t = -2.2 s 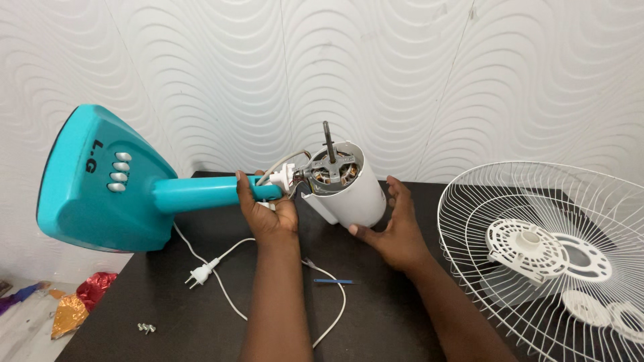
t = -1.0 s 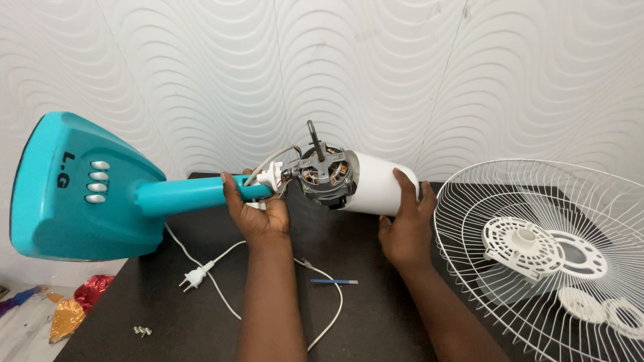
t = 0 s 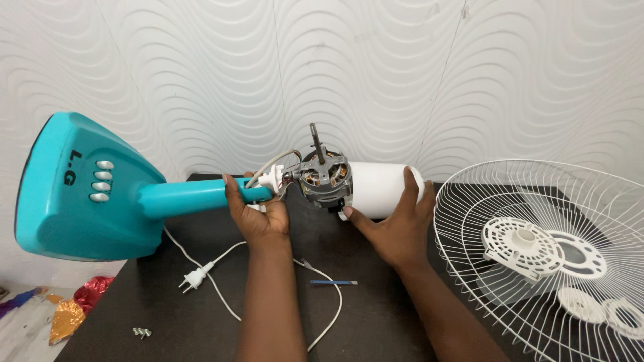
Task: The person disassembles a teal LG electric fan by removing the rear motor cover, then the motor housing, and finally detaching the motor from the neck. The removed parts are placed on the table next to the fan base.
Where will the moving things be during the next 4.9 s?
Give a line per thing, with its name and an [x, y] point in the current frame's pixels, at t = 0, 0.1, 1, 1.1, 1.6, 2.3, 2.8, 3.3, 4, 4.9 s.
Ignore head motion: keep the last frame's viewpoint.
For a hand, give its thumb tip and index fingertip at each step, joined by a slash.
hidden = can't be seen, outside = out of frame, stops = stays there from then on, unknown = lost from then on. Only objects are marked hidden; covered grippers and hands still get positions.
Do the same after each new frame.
teal fan base with neck: [118, 195] [117, 195] [125, 195] [126, 195] [158, 180] [171, 178] [174, 178] [176, 178] [181, 178] [189, 177]
white plastic motor cover: [383, 189] [388, 186] [420, 170] [426, 165] [466, 170] [531, 186] [511, 178] stops
metal fan motor: [325, 177] [324, 178] [328, 178] [329, 179] [351, 186] [355, 189] [358, 191] stops
white wing knob: [258, 207] [258, 208] [261, 209] [262, 209] [280, 208] hidden hidden hidden hidden hidden
left hand: [225, 181]/[235, 179] [224, 182]/[234, 180] [231, 182]/[239, 179] [231, 180]/[239, 178] [256, 177]/[264, 177] [266, 175]/[272, 180] [269, 175]/[275, 180] [275, 176]/[278, 182] [278, 177]/[282, 179] [276, 174]/[284, 176]
right hand: [346, 213]/[412, 167] [351, 214]/[416, 165] [377, 201]/[434, 149] [380, 196]/[440, 144] [408, 193]/[484, 148] [455, 200]/[499, 169] [415, 186]/[440, 157] [371, 209]/[390, 176] [353, 213]/[380, 173] [346, 211]/[385, 171]

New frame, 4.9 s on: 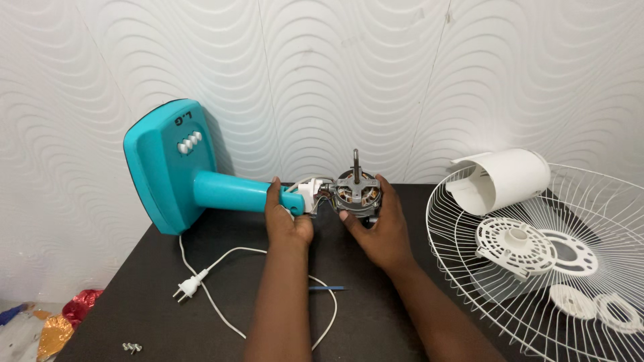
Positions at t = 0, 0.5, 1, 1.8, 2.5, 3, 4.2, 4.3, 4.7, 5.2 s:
teal fan base with neck: [187, 182] [189, 182] [188, 182] [187, 182] [186, 182] [183, 182] [197, 183] [198, 182] [206, 181] [213, 182]
metal fan motor: [357, 193] [358, 192] [356, 192] [356, 192] [366, 192] [376, 192] stops
left hand: [273, 179]/[281, 182] [275, 181]/[282, 183] [274, 180]/[281, 181] [274, 180]/[280, 182] [273, 180]/[278, 183] [268, 178]/[275, 182] [281, 175]/[290, 183] [282, 177]/[292, 183] [293, 175]/[306, 186] [298, 175]/[313, 200]
right hand: [343, 214]/[381, 175] [342, 215]/[381, 174] [334, 212]/[381, 171] [334, 209]/[378, 175] [345, 205]/[387, 177] [353, 205]/[399, 178] stops

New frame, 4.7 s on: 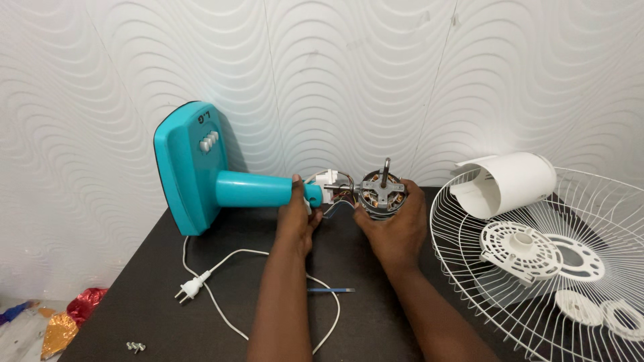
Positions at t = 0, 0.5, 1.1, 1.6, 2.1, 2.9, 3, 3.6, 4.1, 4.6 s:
teal fan base with neck: [210, 183] [217, 184] [220, 184] [222, 185] [227, 187] stops
left hand: [296, 177]/[310, 189] [302, 177]/[316, 202] [302, 179]/[318, 200] [305, 182]/[314, 202] [310, 192]/[309, 214] [320, 178]/[315, 197] [330, 178]/[322, 193] [335, 187]/[330, 183] [323, 183]/[322, 188] [324, 181]/[329, 185]

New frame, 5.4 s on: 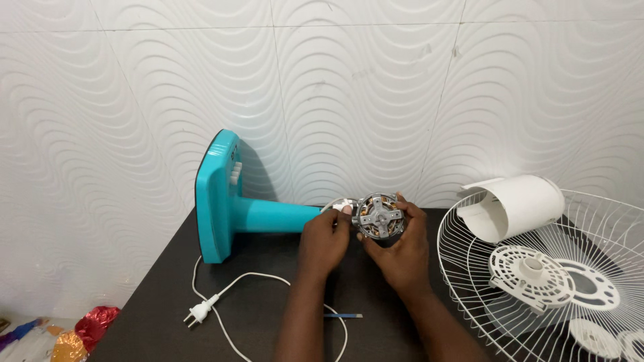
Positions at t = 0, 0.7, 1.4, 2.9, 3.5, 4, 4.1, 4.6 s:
metal fan motor: [379, 217] [381, 218] [381, 219] [380, 215] [382, 215] [391, 213] stops
left hand: [348, 207]/[344, 221] [346, 210]/[344, 220] [352, 220]/[348, 223] [355, 221]/[352, 225] [358, 222]/[354, 224] [363, 227]/[369, 218] stops
right hand: [361, 235]/[400, 203] [362, 234]/[401, 205] [361, 235]/[403, 206] [387, 233]/[393, 228] [391, 228]/[393, 235] [400, 230]/[407, 223] [400, 230]/[407, 224] [400, 232]/[408, 232]

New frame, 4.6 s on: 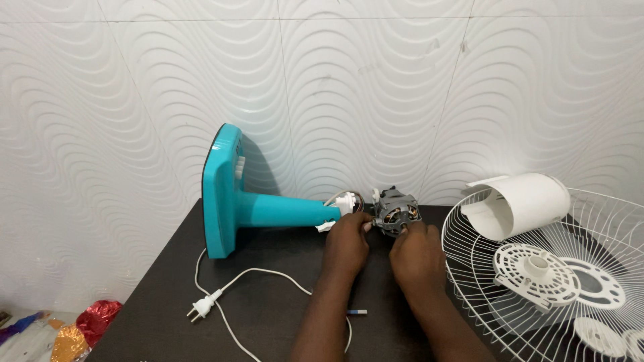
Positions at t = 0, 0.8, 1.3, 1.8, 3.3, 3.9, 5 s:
left hand: [368, 224]/[369, 219] [365, 224]/[368, 217] [363, 237]/[378, 216] [360, 218]/[358, 216] [297, 207]/[279, 224] [301, 201]/[285, 220] [287, 198]/[257, 224]
right hand: [403, 231]/[411, 231] [396, 239]/[413, 225] [393, 241]/[409, 226] [380, 230]/[383, 217] [344, 250]/[334, 251] [319, 228]/[334, 225] [320, 225]/[335, 230]

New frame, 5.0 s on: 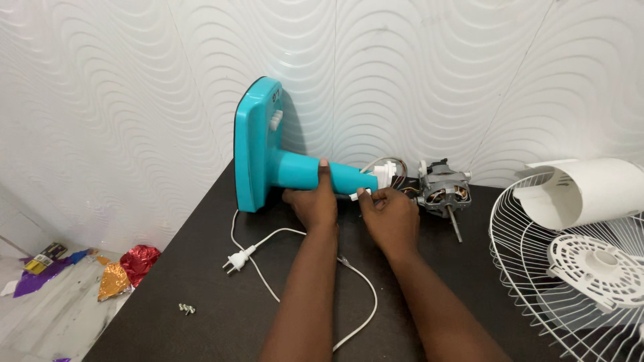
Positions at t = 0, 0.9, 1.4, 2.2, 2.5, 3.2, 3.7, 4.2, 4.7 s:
thin blue tool: hidden hidden [366, 224] [357, 271] stops
right hand: [360, 193]/[374, 200] [359, 195]/[372, 208] [366, 197]/[364, 214] [350, 230]/[360, 235] [360, 207]/[374, 203] [361, 201]/[379, 188] [364, 206]/[371, 187] [372, 197]/[376, 186] [369, 204]/[370, 190]

